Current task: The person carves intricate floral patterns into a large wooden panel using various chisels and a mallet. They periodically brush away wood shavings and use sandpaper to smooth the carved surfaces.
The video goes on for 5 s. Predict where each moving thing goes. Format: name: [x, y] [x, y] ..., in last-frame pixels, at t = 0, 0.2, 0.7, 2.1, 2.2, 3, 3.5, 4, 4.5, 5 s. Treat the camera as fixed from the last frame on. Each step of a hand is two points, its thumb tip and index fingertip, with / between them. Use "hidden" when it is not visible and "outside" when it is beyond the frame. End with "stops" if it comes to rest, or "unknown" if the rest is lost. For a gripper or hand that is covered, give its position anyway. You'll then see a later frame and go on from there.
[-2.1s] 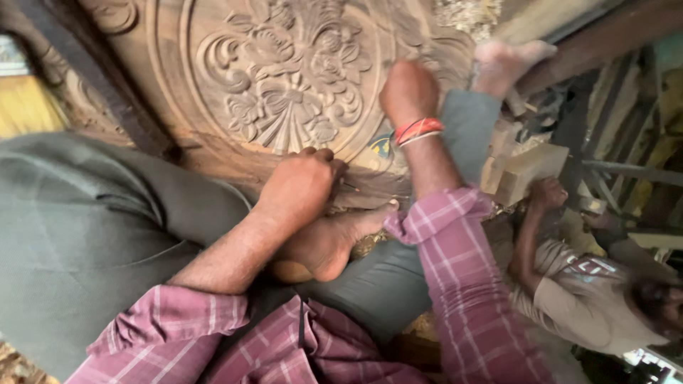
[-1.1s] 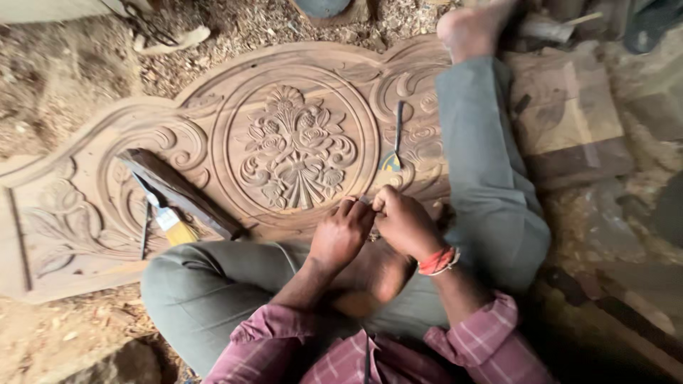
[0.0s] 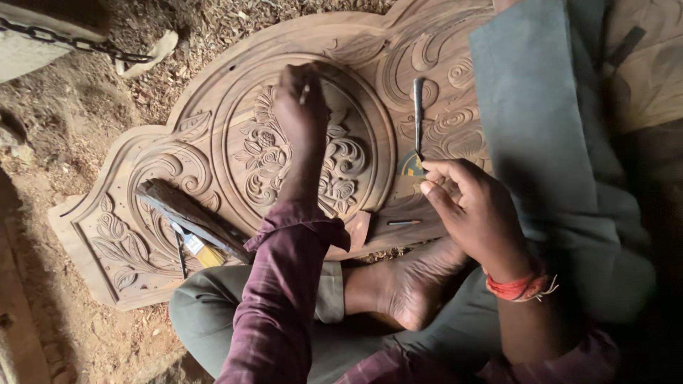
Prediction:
flat dark steel chisel blade: [304, 94] [331, 95] [346, 103] [351, 101] [369, 124] [357, 123] [362, 129] [370, 150] [385, 153] [376, 158]
left hand: [315, 68]/[313, 75] [342, 77]/[335, 81] [350, 81]/[345, 88] [346, 96]/[346, 83] [366, 115]/[364, 104] [366, 103]/[367, 102] [380, 111]/[379, 110] [385, 137]/[375, 137] [387, 153]/[388, 136] [379, 138]/[383, 123]

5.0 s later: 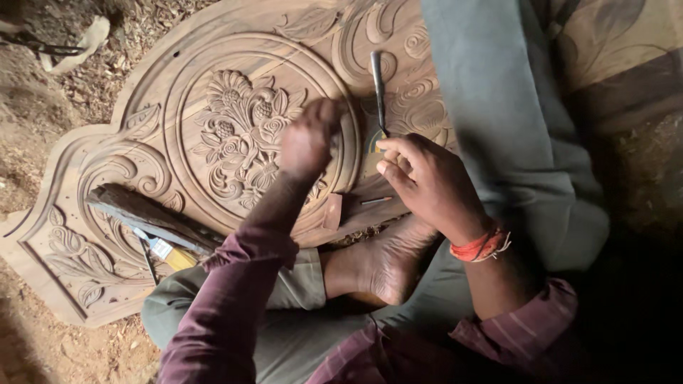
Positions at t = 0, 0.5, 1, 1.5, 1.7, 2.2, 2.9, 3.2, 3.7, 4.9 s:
flat dark steel chisel blade: [335, 144] [336, 130] [307, 166] [264, 181] [267, 179] [267, 186] stops
left hand: [333, 122]/[335, 106] [330, 118]/[335, 100] [306, 200]/[296, 197] [240, 236]/[232, 235] [236, 238]/[229, 234] [231, 244]/[226, 236] [229, 241]/[226, 230] [231, 241]/[225, 229] [232, 242]/[229, 229] [250, 237]/[249, 229]
right hand: [382, 167]/[384, 146] [383, 167]/[385, 146] [360, 181]/[360, 181] [295, 271]/[292, 254] [300, 245]/[298, 235] [281, 212]/[282, 180] [267, 167]/[253, 115] [275, 188]/[264, 140] [277, 182]/[260, 134] [310, 226]/[301, 205]

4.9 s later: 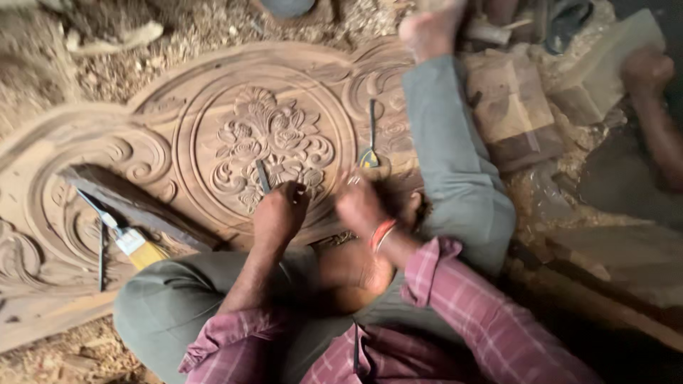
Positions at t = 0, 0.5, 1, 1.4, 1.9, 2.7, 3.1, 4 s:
small reddish-brown sandpaper piece: hidden [329, 219] [207, 168] [194, 145] [198, 94] [201, 104] [212, 86] hidden
left hand: [306, 192]/[300, 189] [327, 241]/[323, 227] [210, 175]/[206, 180] [190, 151]/[189, 154] [200, 98]/[201, 95] [193, 113]/[195, 103] [211, 82]/[211, 81] [321, 204]/[305, 212]
right hand: [344, 201]/[340, 183] [350, 213]/[335, 216] [331, 202]/[325, 205] [324, 193]/[323, 190] [328, 188]/[324, 181] [324, 187]/[322, 182] [327, 186]/[324, 179] [362, 171]/[356, 167]

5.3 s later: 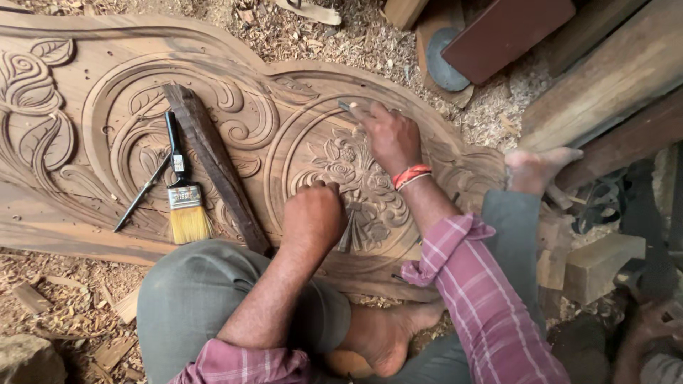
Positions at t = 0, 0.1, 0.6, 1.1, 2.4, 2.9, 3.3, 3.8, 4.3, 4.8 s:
flat dark steel chisel blade: [348, 108] [347, 110] [359, 109] [380, 113] [413, 136] [423, 192] [402, 214] [374, 244] [382, 157] [390, 123]
left hand: [336, 200]/[329, 199] [340, 198]/[330, 198] [340, 195]/[330, 204] [345, 205]/[330, 215] [351, 214]/[338, 207] [354, 228]/[336, 224] [358, 246]/[353, 228] [356, 282]/[349, 256] [362, 285]/[358, 279] [376, 291]/[375, 278]
right hand: [372, 123]/[354, 110] [372, 123]/[353, 112] [382, 122]/[370, 117] [393, 116]/[389, 109] [430, 141]/[424, 140] [439, 205]/[434, 206] [418, 245]/[416, 242] [375, 251]/[367, 239] [391, 167]/[386, 159] [386, 125]/[384, 122]

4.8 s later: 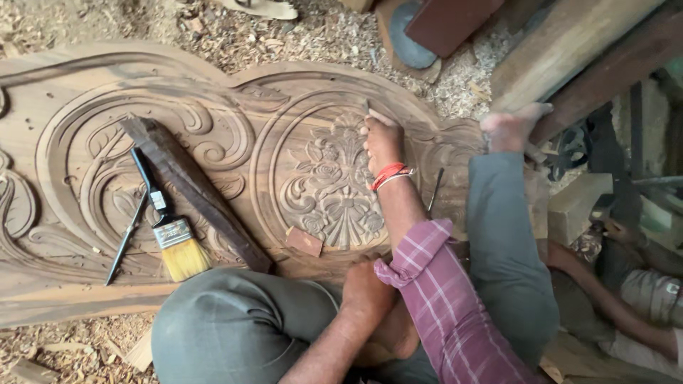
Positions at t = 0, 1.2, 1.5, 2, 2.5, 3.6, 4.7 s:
flat dark steel chisel blade: [367, 110] [276, 150] [270, 187] [291, 253] hidden hidden [433, 199]
left hand: [391, 277]/[387, 264] [415, 270]/[422, 256] [401, 263]/[396, 250] [383, 305]/[381, 294] [361, 326]/[359, 317] [238, 238]/[242, 227] [82, 259]/[68, 270]
right hand: [365, 115]/[362, 111] [280, 161]/[279, 150] [280, 197]/[276, 187] [308, 257]/[301, 250] [371, 293]/[360, 272] [426, 227]/[425, 213] [413, 213]/[414, 201]

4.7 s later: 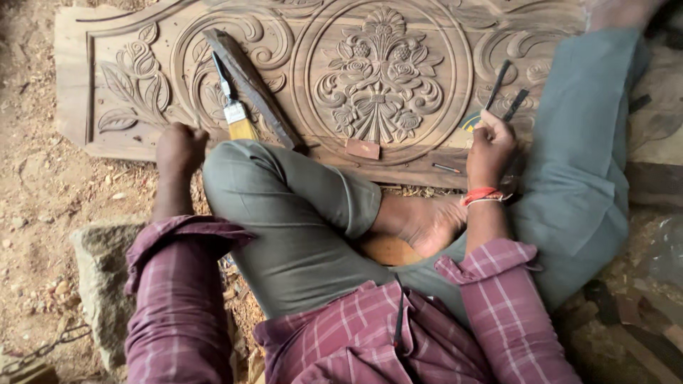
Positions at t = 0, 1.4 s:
flat dark steel chisel blade: [513, 108] [457, 94]
long dark wooden mallet: [254, 90] [412, 89]
left hand: [202, 132]/[197, 139] [284, 65]/[295, 80]
right hand: [480, 123]/[483, 110] [395, 122]/[394, 107]

